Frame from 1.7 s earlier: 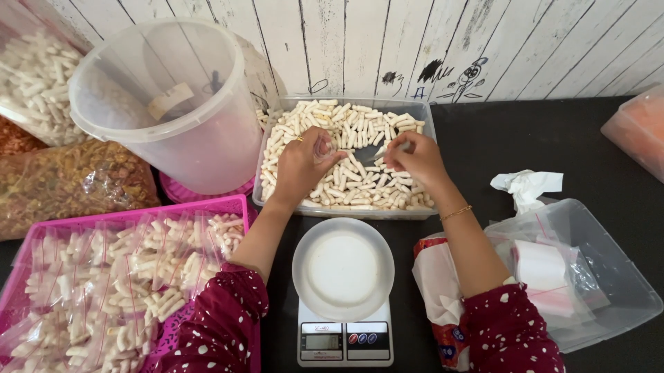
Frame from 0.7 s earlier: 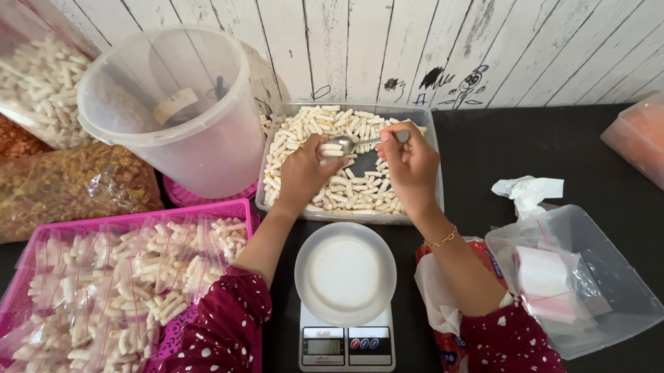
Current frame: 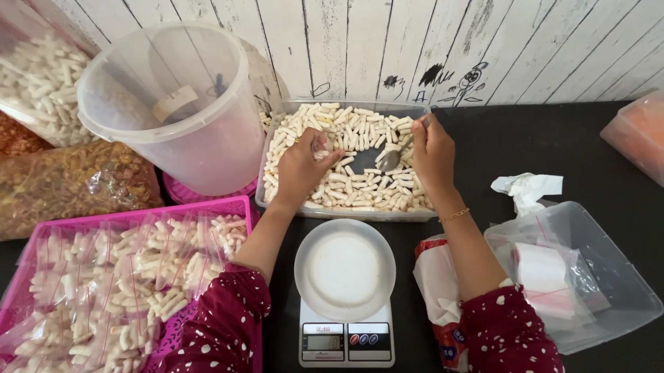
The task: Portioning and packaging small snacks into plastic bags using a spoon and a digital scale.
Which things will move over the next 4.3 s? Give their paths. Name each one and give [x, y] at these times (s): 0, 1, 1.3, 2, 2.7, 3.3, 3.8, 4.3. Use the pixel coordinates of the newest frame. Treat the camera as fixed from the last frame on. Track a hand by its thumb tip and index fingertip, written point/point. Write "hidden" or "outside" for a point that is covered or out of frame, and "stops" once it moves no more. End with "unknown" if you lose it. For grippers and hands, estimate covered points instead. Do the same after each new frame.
metal spoon: [400, 152] [393, 129] [366, 134] [354, 141] [402, 139] [382, 150] [397, 132] [358, 138]
small clear zip bag for snack sticks: [323, 149] [328, 151] [327, 148] [321, 152] [319, 145] [315, 136] [320, 144] [317, 144]
left hand: [345, 158]/[321, 147] [348, 157]/[326, 148] [349, 157]/[325, 146] [358, 151]/[332, 137] [342, 151]/[323, 141] [340, 142]/[325, 137] [341, 148]/[319, 141] [342, 143]/[318, 134]
right hand: [416, 123]/[416, 134] [423, 113]/[413, 120] [389, 130]/[383, 130] [382, 137]/[374, 140] [424, 120]/[420, 128] [402, 128]/[396, 142] [426, 120]/[417, 125] [387, 143]/[380, 139]

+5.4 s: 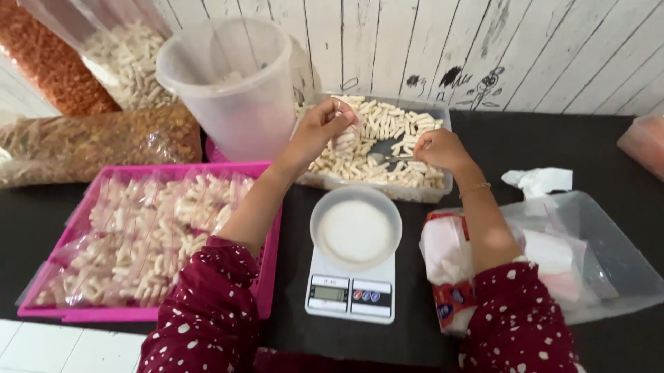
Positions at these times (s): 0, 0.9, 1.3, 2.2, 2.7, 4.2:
metal spoon: [400, 159] [383, 166] stops
small clear zip bag for snack sticks: [344, 131] [355, 204] [353, 204] [362, 190] [336, 135] [341, 151]
left hand: [353, 115]/[353, 116] [328, 153]/[332, 152] [329, 164]/[334, 158] [352, 183]/[345, 160] [359, 136]/[331, 116] [356, 158]/[346, 132]
right hand: [412, 156]/[413, 152] [374, 194]/[375, 187] [384, 159]/[383, 160] [376, 177]/[381, 175] [370, 133]/[377, 137] [344, 155]/[346, 142]

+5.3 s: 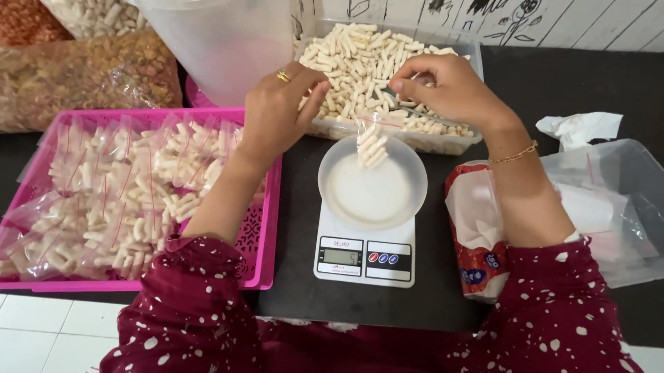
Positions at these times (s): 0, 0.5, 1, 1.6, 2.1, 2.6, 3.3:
small clear zip bag for snack sticks: [372, 144] [363, 141] [364, 132] [310, 89] [157, 203] [181, 199] hidden
left hand: [325, 83]/[323, 85] [358, 119]/[358, 106] [363, 114]/[360, 111] [329, 93]/[308, 40] [160, 202]/[150, 205] [178, 197]/[157, 175] [563, 203]/[544, 188]
right hand: [392, 84]/[392, 92] [371, 125]/[375, 121] [373, 113]/[374, 114] [390, 78]/[378, 69] [372, 89]/[362, 81] [371, 104]/[364, 101] [651, 167]/[632, 196]

